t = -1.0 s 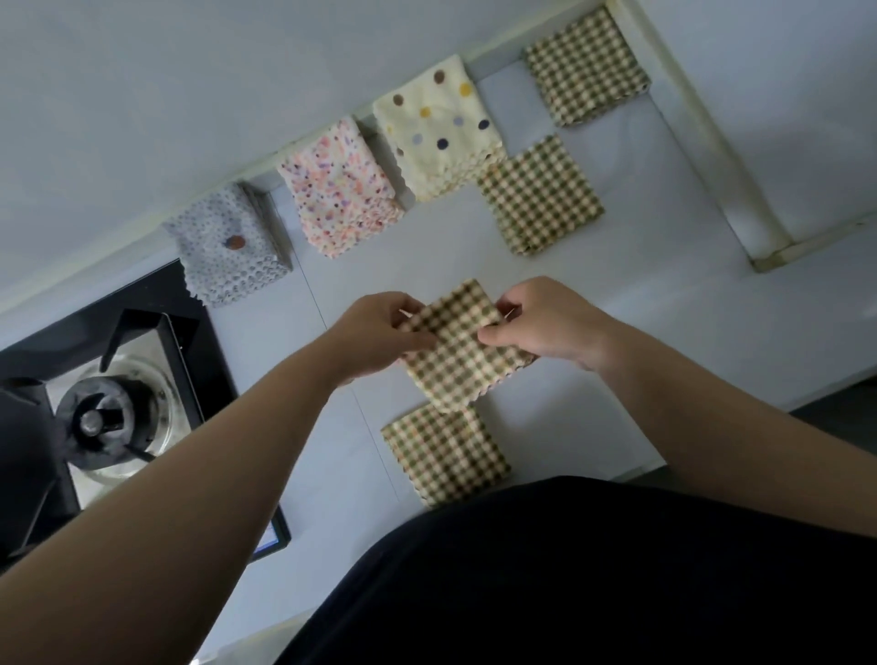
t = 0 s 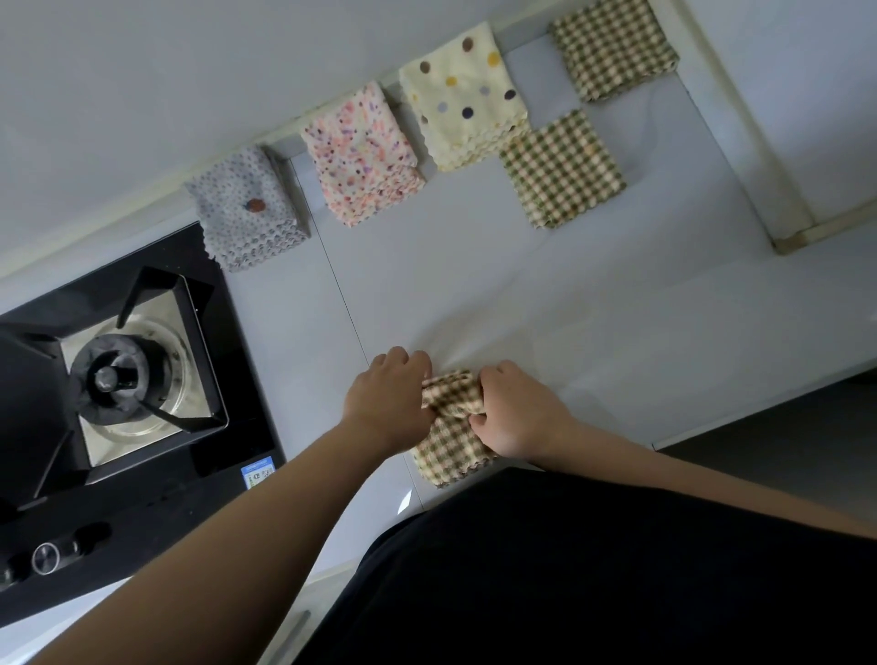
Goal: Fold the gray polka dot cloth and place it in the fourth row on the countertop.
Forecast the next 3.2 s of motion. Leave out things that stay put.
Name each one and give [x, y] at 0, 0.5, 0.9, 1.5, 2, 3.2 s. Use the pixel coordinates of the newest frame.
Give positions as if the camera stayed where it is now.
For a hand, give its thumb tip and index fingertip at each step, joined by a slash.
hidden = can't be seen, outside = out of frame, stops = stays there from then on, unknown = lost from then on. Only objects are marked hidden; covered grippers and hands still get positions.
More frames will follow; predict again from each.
brown checkered cloth: [452, 402] [517, 304] [570, 175] [574, 153] [647, 9] [651, 8]
left hand: [429, 403]/[427, 371] [481, 299]/[469, 292] [539, 182]/[524, 196] [540, 160]/[523, 172] [616, 35]/[615, 40] [594, 9]/outside
right hand: [468, 410]/[480, 390] [528, 294]/[527, 282] [600, 152]/[602, 170] [592, 134]/[599, 117] outside/[683, 21] [652, 35]/[665, 63]

